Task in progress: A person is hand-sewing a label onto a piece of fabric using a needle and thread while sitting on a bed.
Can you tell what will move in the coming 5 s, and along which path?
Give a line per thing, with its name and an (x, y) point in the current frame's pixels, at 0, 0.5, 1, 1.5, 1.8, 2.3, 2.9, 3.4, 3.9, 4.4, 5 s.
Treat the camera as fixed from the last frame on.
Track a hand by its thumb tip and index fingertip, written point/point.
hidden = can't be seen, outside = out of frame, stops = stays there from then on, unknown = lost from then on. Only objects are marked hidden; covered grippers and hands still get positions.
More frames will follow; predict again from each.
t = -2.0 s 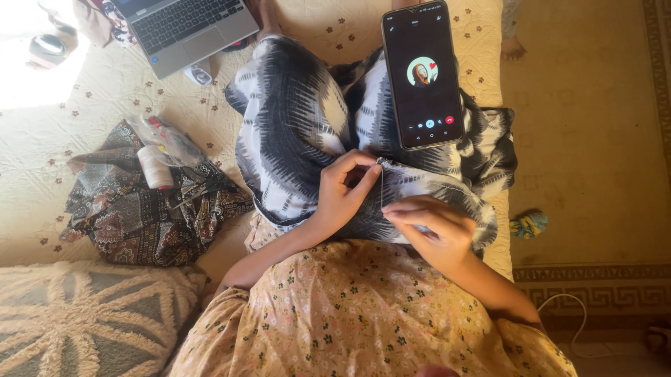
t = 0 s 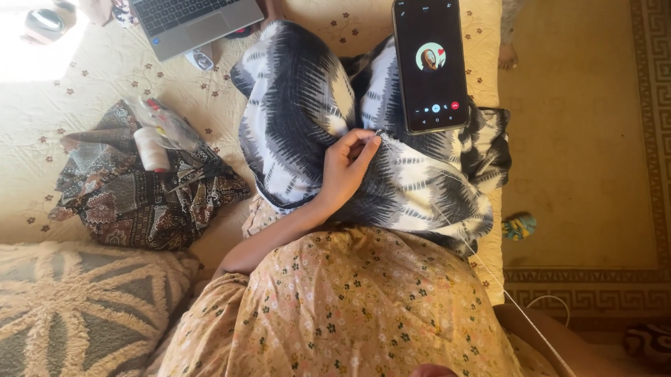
sewing needle with white thread: hidden (410, 165) (390, 146) (390, 145) (391, 146) (390, 146) (390, 147) (391, 151) (393, 156) (393, 158) (399, 155)
left hand: (376, 143)/(378, 148) (376, 146)/(378, 147) (379, 144)/(382, 144) (379, 146)/(381, 145) (378, 147)/(380, 144) (378, 148)/(379, 141) (377, 148)/(379, 144) (377, 153)/(380, 152) (381, 154)/(387, 156) (384, 156)/(389, 156) (383, 151)/(387, 149)

